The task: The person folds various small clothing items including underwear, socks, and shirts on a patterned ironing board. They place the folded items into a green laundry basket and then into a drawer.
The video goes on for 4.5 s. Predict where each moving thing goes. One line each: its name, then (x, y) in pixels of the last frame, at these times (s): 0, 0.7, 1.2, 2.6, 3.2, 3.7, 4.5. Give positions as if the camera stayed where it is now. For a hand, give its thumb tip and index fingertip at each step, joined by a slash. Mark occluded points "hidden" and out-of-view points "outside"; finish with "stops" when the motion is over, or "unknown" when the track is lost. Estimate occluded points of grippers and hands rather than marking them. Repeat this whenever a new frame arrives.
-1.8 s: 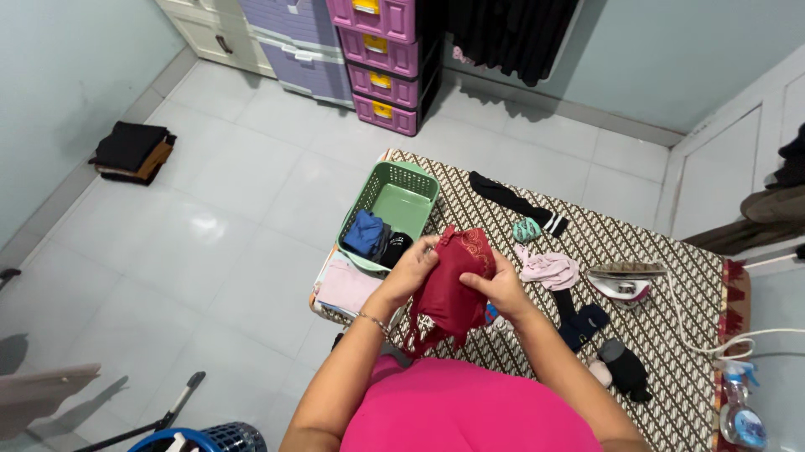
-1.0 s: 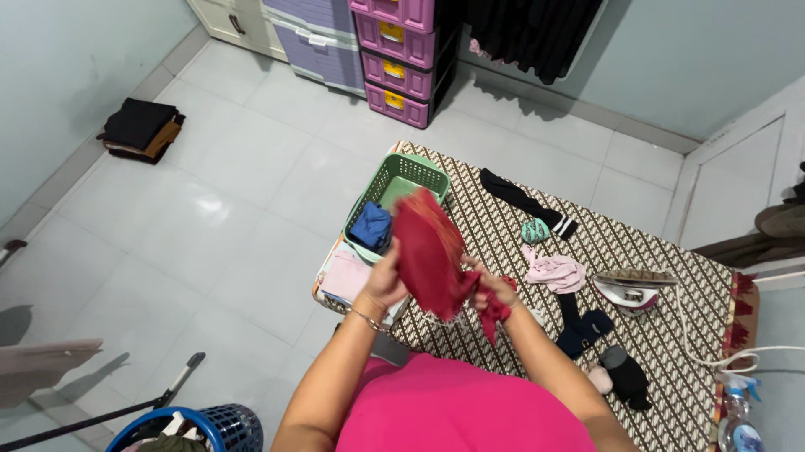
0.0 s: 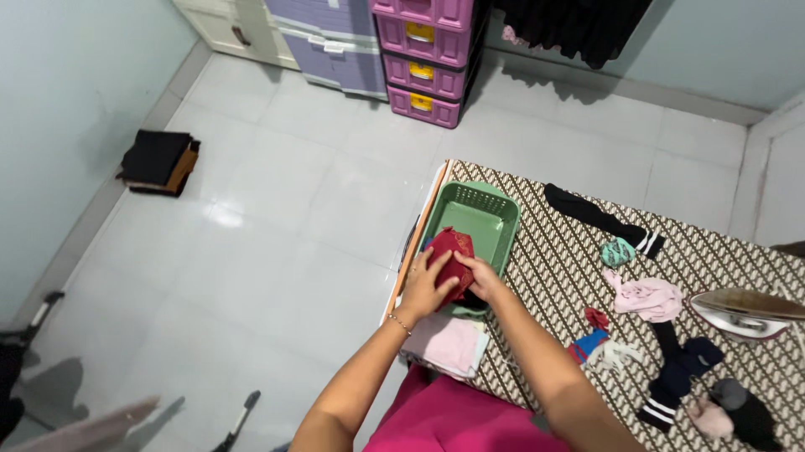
red bra: (450, 261) (433, 261) (433, 270) stops
stack of folded pastel clothes: (447, 343) (447, 343) (435, 331) (536, 339) (544, 242) (496, 209) (478, 212)
left hand: (456, 282)/(448, 251) (457, 287)/(452, 251) (420, 307)/(391, 281) (419, 292)/(411, 283) (470, 245)/(513, 238) (468, 209)/(461, 202) (469, 232)/(467, 208)
right hand: (456, 251)/(447, 250) (484, 286)/(494, 269) (444, 338)/(493, 328) (540, 334)/(568, 321) (587, 243)/(576, 240) (513, 215)/(518, 213) (472, 246)/(483, 215)

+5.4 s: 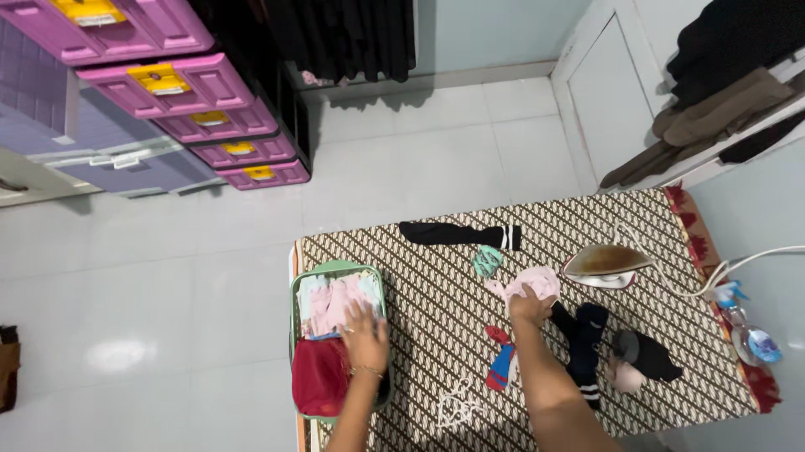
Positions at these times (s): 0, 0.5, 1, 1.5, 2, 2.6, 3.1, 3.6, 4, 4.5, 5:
light pink tank top: (531, 285) (492, 274) (378, 357) outside outside outside (346, 347) (355, 419) (358, 380) (359, 379) (349, 405)
left hand: (382, 317)/(367, 299) (423, 307)/(422, 299) (378, 338)/(379, 325) outside/(283, 447) outside (249, 439)/(251, 422) (254, 373)/(240, 345) outside (303, 416)/(325, 395) (308, 406)/(292, 367) (237, 447)/(228, 431)
right hand: (516, 290)/(527, 284) (515, 287)/(517, 280) (408, 411)/(407, 357) (394, 448)/(389, 439) outside outside/(498, 442) (437, 321)/(445, 327) (415, 427)/(420, 407) (390, 409)/(384, 384) (412, 374)/(412, 365) (432, 391)/(437, 384)

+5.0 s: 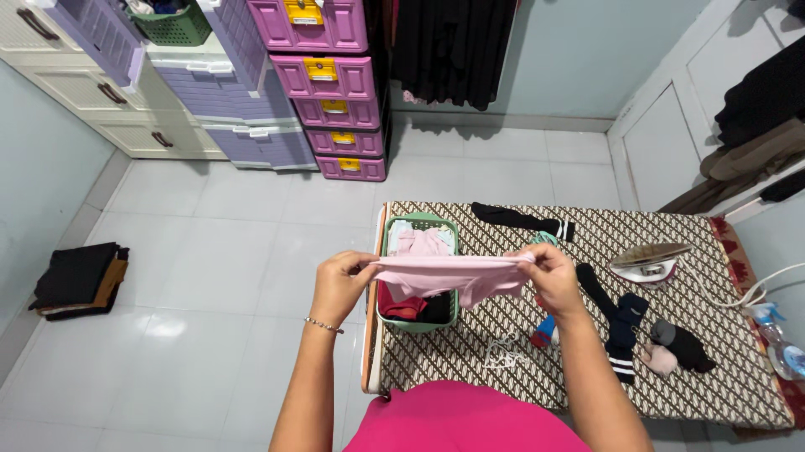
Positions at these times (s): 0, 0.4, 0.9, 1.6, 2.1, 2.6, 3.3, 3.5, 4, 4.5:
light pink tank top: (450, 274) (428, 263) (442, 307) (432, 247) (416, 244) stops
navy sock with yellow logo: (628, 316) (628, 316) (628, 316) (628, 316) (628, 316) (648, 321) (639, 292) (620, 277) (529, 307) (570, 293)
navy sock with yellow logo: hidden hidden hidden hidden hidden hidden hidden (688, 301) (669, 317) (644, 272)
left hand: (379, 268)/(374, 258) (416, 255)/(408, 259) (447, 288)/(440, 278) (423, 233)/(403, 218) (474, 277)/(462, 253) (537, 302)/(527, 280) (655, 258)/(672, 274) (662, 256)/(661, 251) (550, 279)/(560, 282) (586, 266)/(609, 267)
right hand: (521, 263)/(525, 260) (451, 269)/(454, 252) (455, 286)/(454, 271) (560, 366)/(561, 358) (611, 341)/(614, 335) (663, 311)/(677, 325) (702, 303)/(697, 296) (692, 305)/(680, 305) (668, 325)/(666, 331) (666, 281)/(669, 265)

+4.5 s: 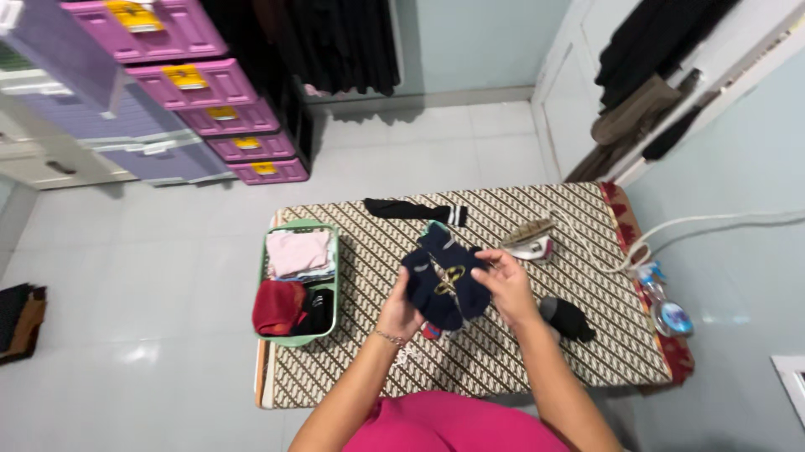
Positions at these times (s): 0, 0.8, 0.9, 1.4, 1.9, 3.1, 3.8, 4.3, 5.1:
navy sock with yellow logo: (428, 289) (343, 275) (325, 268) (294, 259) (287, 258) (315, 268) (337, 281) (330, 278) (259, 279)
navy sock with yellow logo: (459, 269) (370, 315) (365, 304) (269, 277) (263, 272) (298, 276) (320, 287) (320, 282) (247, 282)
left hand: (403, 270)/(428, 268) (297, 274)/(319, 256) (272, 268)/(294, 251) (255, 271)/(276, 251) (221, 234)/(256, 226) (292, 287)/(296, 265) (301, 303)/(295, 285) (280, 282)/(288, 281) (203, 275)/(208, 273)
right hand: (477, 275)/(481, 259) (357, 287)/(364, 280) (355, 269)/(367, 266) (273, 297)/(260, 285) (292, 311)/(275, 275) (304, 292)/(303, 283) (315, 298)/(323, 279) (322, 288)/(324, 273) (252, 284)/(253, 254)

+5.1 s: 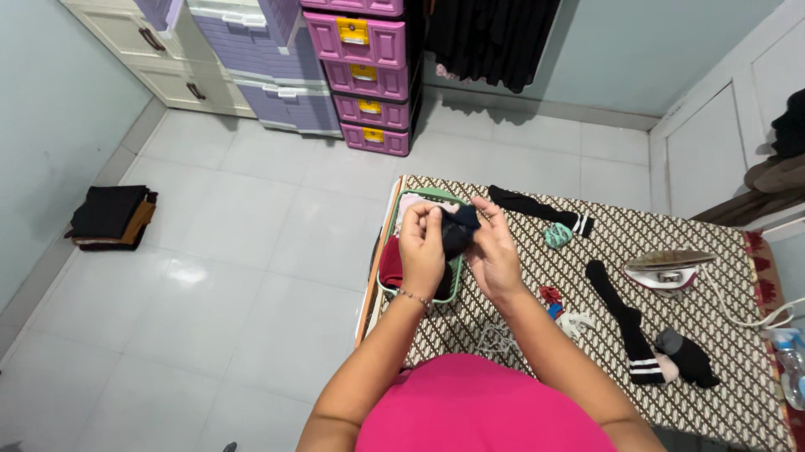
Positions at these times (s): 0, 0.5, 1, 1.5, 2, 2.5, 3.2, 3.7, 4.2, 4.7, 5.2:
navy sock with yellow logo: (455, 230) (444, 236) (464, 247) (461, 256) (443, 257) stops
navy sock with yellow logo: (458, 230) (446, 236) (466, 247) (461, 256) (443, 257) stops
mint green patterned sock bundle: (558, 235) (558, 235) (558, 235) (558, 235) (558, 235) (549, 236) (443, 280) stops
long black sock with white stripes: (626, 319) (626, 319) (626, 319) (626, 319) (626, 319) (626, 319) (626, 319) (626, 319) (644, 317) (603, 292) (533, 287)
left hand: (437, 211)/(439, 211) (418, 219)/(417, 216) (459, 235)/(460, 226) (467, 252)/(462, 238) (463, 270)/(457, 261) (467, 284)/(463, 271) (436, 293)/(437, 274) (502, 303)/(508, 287) (567, 313)/(572, 299) (617, 297)/(612, 288) (547, 280)/(546, 274)
right hand: (477, 233)/(478, 204) (466, 211)/(448, 210) (469, 241)/(477, 222) (538, 308)/(535, 302) (549, 251)/(557, 240) (539, 245)/(542, 236) (449, 306)/(443, 296) (599, 341)/(610, 332) (673, 367)/(679, 352) (620, 275)/(617, 270) (588, 215)/(603, 222)

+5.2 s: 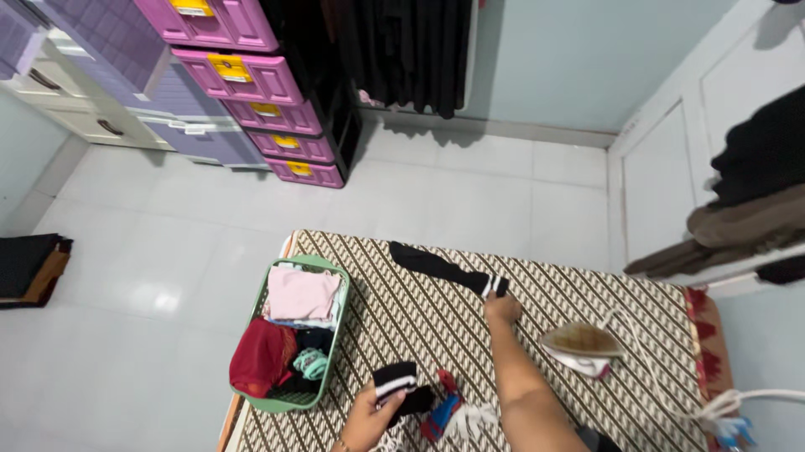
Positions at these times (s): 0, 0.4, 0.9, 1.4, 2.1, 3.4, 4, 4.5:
long black sock with white stripes: (402, 389) (382, 363) (388, 295) (413, 300) (345, 309) outside outside outside
long black sock with white stripes: (449, 270) (444, 273) (468, 334) (419, 310) (346, 320) outside outside outside
left hand: (403, 394)/(407, 382) (381, 361)/(390, 364) (377, 296)/(390, 294) (408, 338)/(417, 310) (205, 228)/(250, 211) outside outside outside
right hand: (489, 285)/(508, 292) (483, 278)/(494, 277) (446, 306)/(445, 272) (422, 308)/(435, 299) (376, 446)/(397, 376) outside outside outside

